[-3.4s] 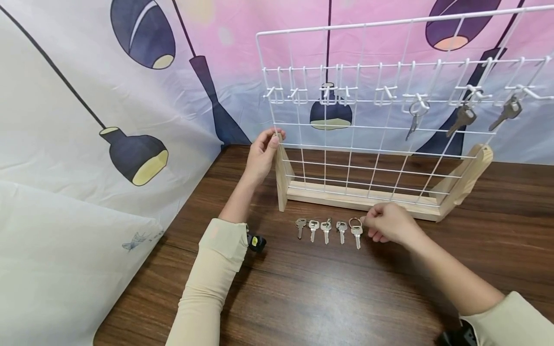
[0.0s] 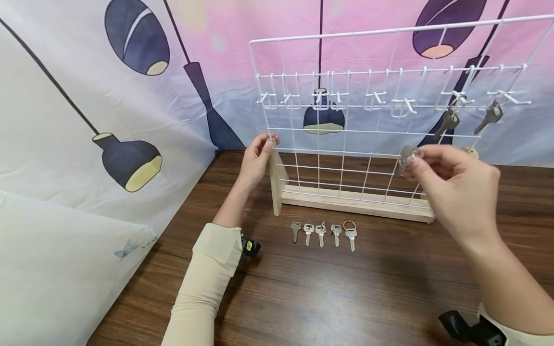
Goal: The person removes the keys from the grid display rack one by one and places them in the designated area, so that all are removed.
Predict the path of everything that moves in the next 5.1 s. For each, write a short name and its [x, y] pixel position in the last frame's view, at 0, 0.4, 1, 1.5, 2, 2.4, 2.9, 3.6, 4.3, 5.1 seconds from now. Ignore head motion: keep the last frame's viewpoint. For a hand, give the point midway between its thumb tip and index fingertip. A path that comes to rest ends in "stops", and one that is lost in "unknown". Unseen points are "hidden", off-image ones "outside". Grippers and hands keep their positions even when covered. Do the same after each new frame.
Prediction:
silver key with ring: [405, 159] [381, 192] [369, 226] [373, 237] stops
silver key with ring: [448, 122] [448, 122] [448, 122] [448, 122] [448, 122] [448, 122] [448, 122] [451, 122] [464, 120] [492, 94]
right hand: [406, 157] [379, 190] [364, 225] [366, 237] [364, 239] [365, 237] [370, 225] [442, 126] [462, 123] [487, 93]

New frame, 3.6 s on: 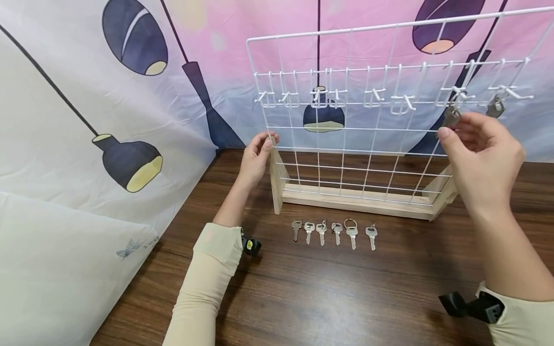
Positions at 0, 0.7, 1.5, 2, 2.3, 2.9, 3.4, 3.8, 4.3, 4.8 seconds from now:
silver key with ring: [451, 118] [464, 116] [492, 89] [459, 115] [438, 136] [419, 186] [400, 220] [396, 230] [391, 239] [388, 238]
right hand: [442, 123] [462, 120] [487, 89] [459, 117] [440, 138] [419, 187] [398, 219] [394, 230] [386, 240] [386, 239]

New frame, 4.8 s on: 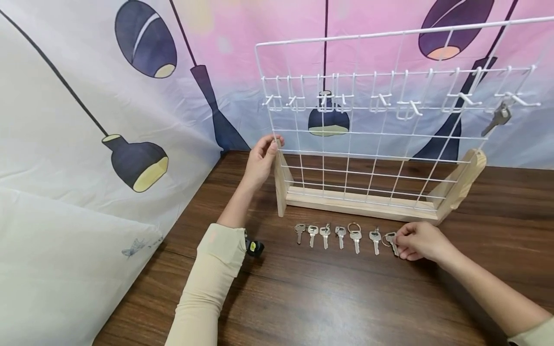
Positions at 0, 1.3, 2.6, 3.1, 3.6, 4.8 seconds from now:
silver key with ring: [499, 117] [498, 118] [528, 125] [514, 137] [500, 148] [421, 235]
right hand: [390, 243] [497, 124] [530, 122] unknown

